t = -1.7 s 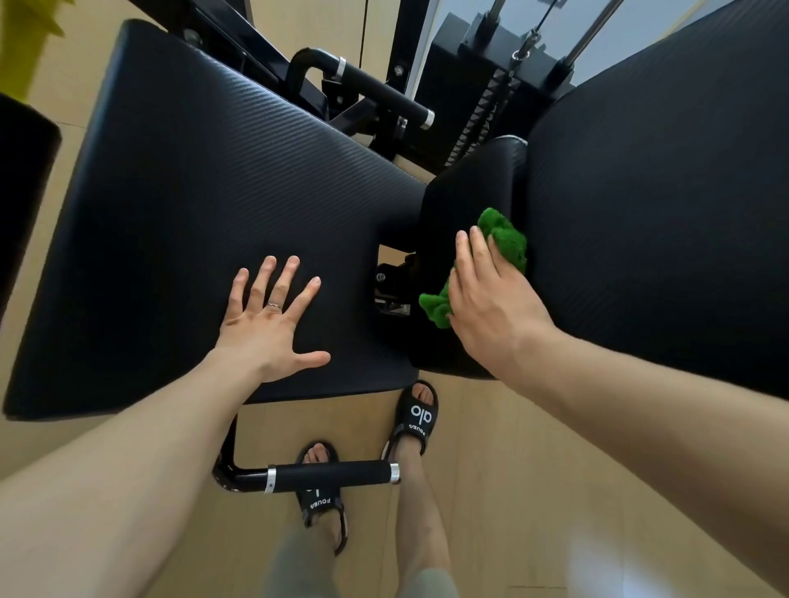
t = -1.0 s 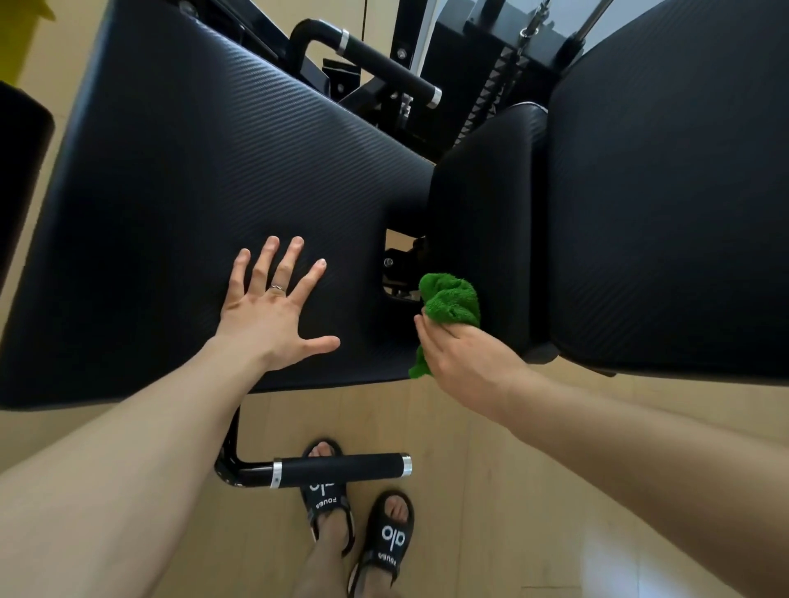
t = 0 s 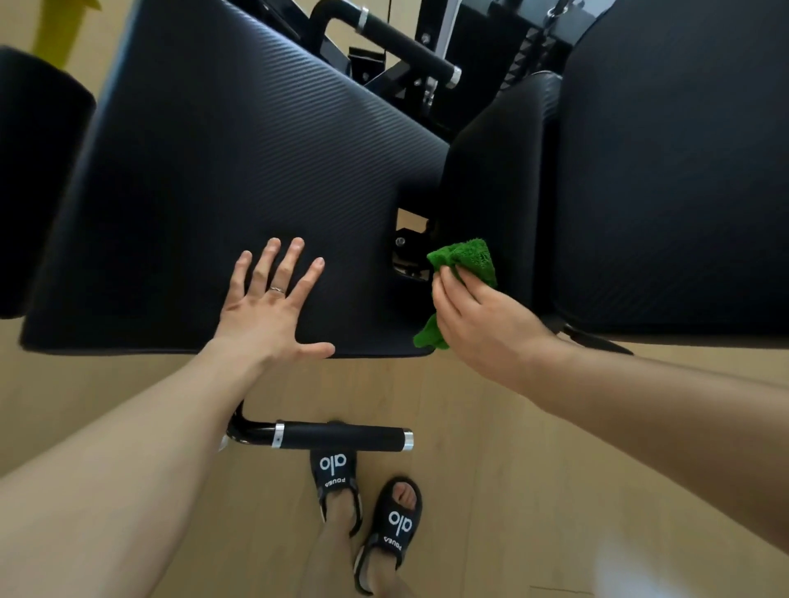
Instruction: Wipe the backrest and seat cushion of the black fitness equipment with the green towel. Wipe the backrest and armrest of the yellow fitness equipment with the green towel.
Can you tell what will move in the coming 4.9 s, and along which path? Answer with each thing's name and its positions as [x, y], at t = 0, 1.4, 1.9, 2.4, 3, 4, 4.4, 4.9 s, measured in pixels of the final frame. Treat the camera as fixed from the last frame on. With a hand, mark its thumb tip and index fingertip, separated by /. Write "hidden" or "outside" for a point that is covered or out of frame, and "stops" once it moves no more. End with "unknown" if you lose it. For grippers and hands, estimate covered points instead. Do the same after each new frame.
green towel: [462, 265] [305, 395] [474, 580] outside outside hidden hidden hidden
left hand: [338, 341]/[316, 250] [315, 314]/[302, 329] [480, 560]/[465, 519] [470, 499]/[429, 483] outside unknown
right hand: [453, 323]/[434, 287] [307, 300]/[313, 315] [582, 590]/[474, 464] outside/[500, 547] unknown

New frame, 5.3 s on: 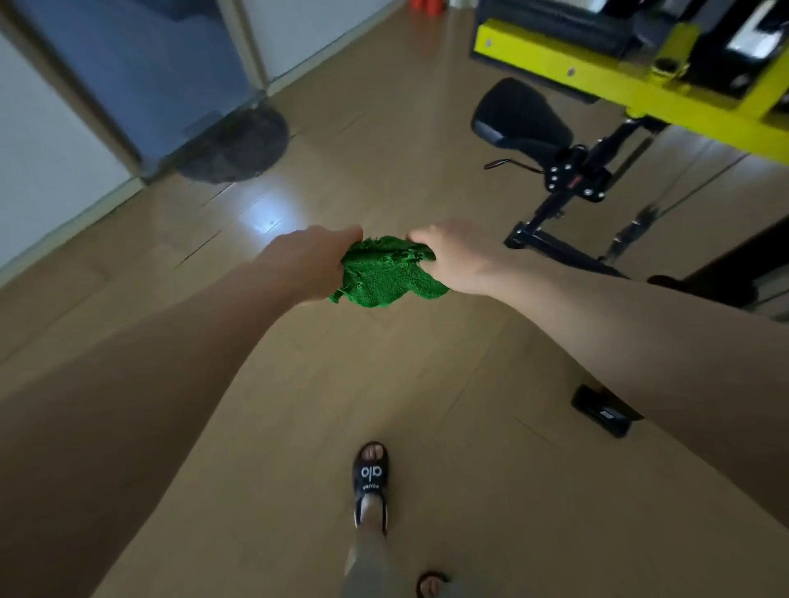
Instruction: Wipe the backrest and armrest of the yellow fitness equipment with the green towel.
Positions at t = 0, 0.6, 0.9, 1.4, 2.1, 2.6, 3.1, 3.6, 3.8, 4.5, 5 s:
green towel: [387, 270] [559, 78] [600, 17] outside outside [543, 4] [550, 8] [510, 22] [541, 51] [513, 38] [600, 62]
left hand: [329, 252]/[349, 245] [525, 43]/[535, 45] outside outside outside outside outside outside outside outside outside/[497, 4]
right hand: [421, 256]/[408, 242] [582, 69]/[581, 68] outside outside outside/[500, 0] outside/[543, 13] outside/[556, 12] outside/[490, 15] [536, 29]/[541, 58] [515, 19]/[518, 54] [588, 56]/[604, 78]

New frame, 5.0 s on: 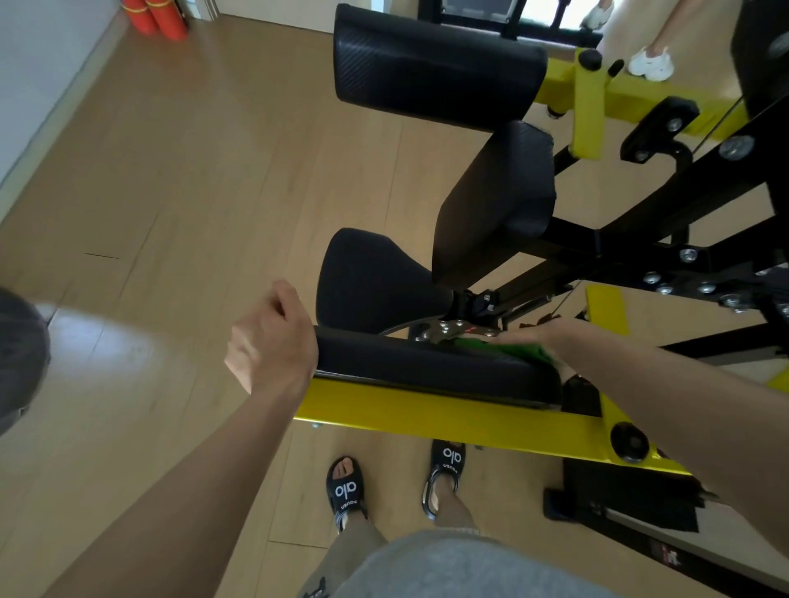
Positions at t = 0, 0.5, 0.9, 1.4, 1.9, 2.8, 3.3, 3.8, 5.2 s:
green towel: [499, 349] [507, 363] [358, 346] [385, 335] [261, 352] [312, 324] [394, 213] [481, 94] [511, 64]
left hand: [268, 285]/[299, 317] [269, 295]/[302, 315] [264, 289]/[303, 307] [254, 275]/[299, 293] [204, 266]/[257, 280] [289, 121]/[307, 128] [416, 55]/[429, 58] [432, 13]/[437, 42] [434, 18]/[430, 41]
right hand: [480, 348]/[513, 371] [526, 358]/[530, 357] [349, 315]/[357, 342] [360, 322]/[376, 339] [233, 325]/[253, 350] [314, 308]/[323, 316] unknown

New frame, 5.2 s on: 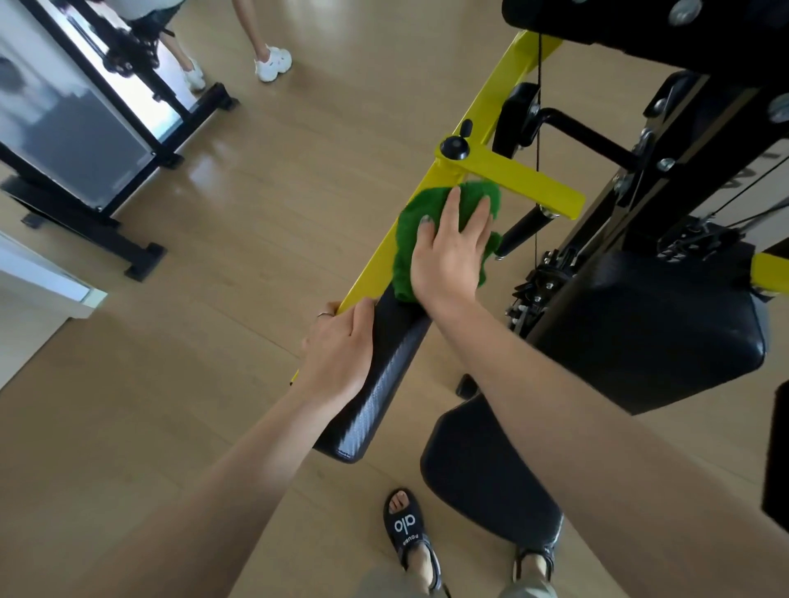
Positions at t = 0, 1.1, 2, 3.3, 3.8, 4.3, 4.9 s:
green towel: [438, 228] [477, 241] [407, 341] [426, 229] [431, 224] [413, 357] outside
left hand: [364, 298]/[394, 317] [356, 297]/[386, 309] [372, 303]/[382, 328] [355, 298]/[379, 309] [354, 291]/[380, 311] [369, 293]/[369, 302] [612, 229]/[594, 216]
right hand: [432, 218]/[461, 193] [485, 215]/[446, 238] [418, 337]/[418, 317] [401, 248]/[401, 234] [455, 208]/[461, 184] [460, 346]/[428, 343] outside/[762, 221]

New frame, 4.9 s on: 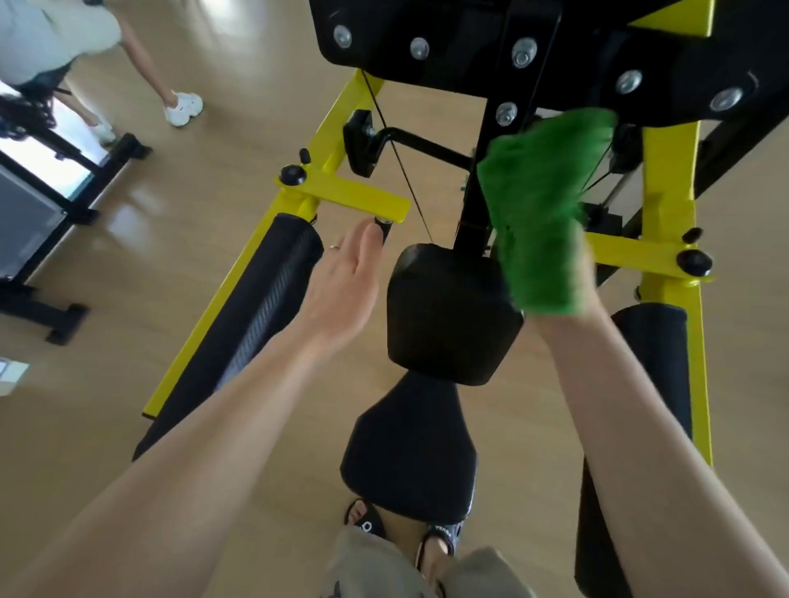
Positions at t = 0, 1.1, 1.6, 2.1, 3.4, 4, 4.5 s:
green towel: [540, 207] [424, 271] [516, 300] [506, 358] [474, 315] [417, 268] [402, 291]
left hand: [370, 229]/[377, 220] [372, 227]/[422, 246] [418, 236]/[418, 249] [416, 234]/[419, 238] [412, 236]/[429, 251] [378, 207]/[422, 247] [405, 212]/[430, 273]
right hand: [496, 214]/[483, 206] [420, 262]/[431, 236] [548, 322]/[528, 297] [521, 359]/[503, 342] [441, 329]/[438, 336] [406, 290]/[401, 260] [433, 308]/[402, 276]

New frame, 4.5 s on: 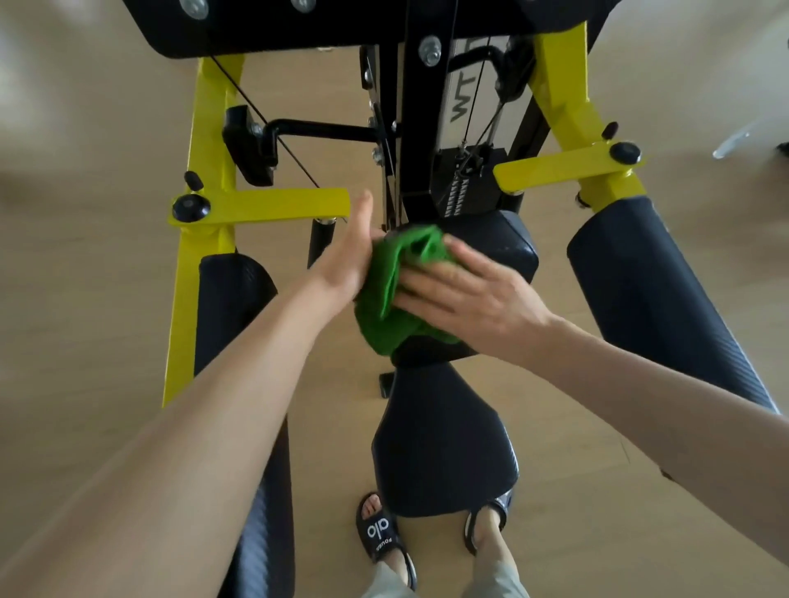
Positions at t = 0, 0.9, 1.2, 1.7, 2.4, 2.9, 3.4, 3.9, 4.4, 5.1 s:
green towel: [401, 286] [453, 243] [525, 312] [501, 347] [457, 345] [690, 362] outside outside outside outside
left hand: [369, 195]/[421, 254] [382, 210]/[420, 229] [381, 214]/[367, 220] [379, 218]/[363, 226] [452, 226]/[434, 198] [702, 315]/[675, 315] outside outside outside outside
right hand: [439, 289]/[396, 268] [497, 234]/[495, 206] [512, 315]/[507, 302] [484, 345]/[473, 337] [464, 320]/[444, 324] [736, 326]/[734, 364] outside outside outside outside

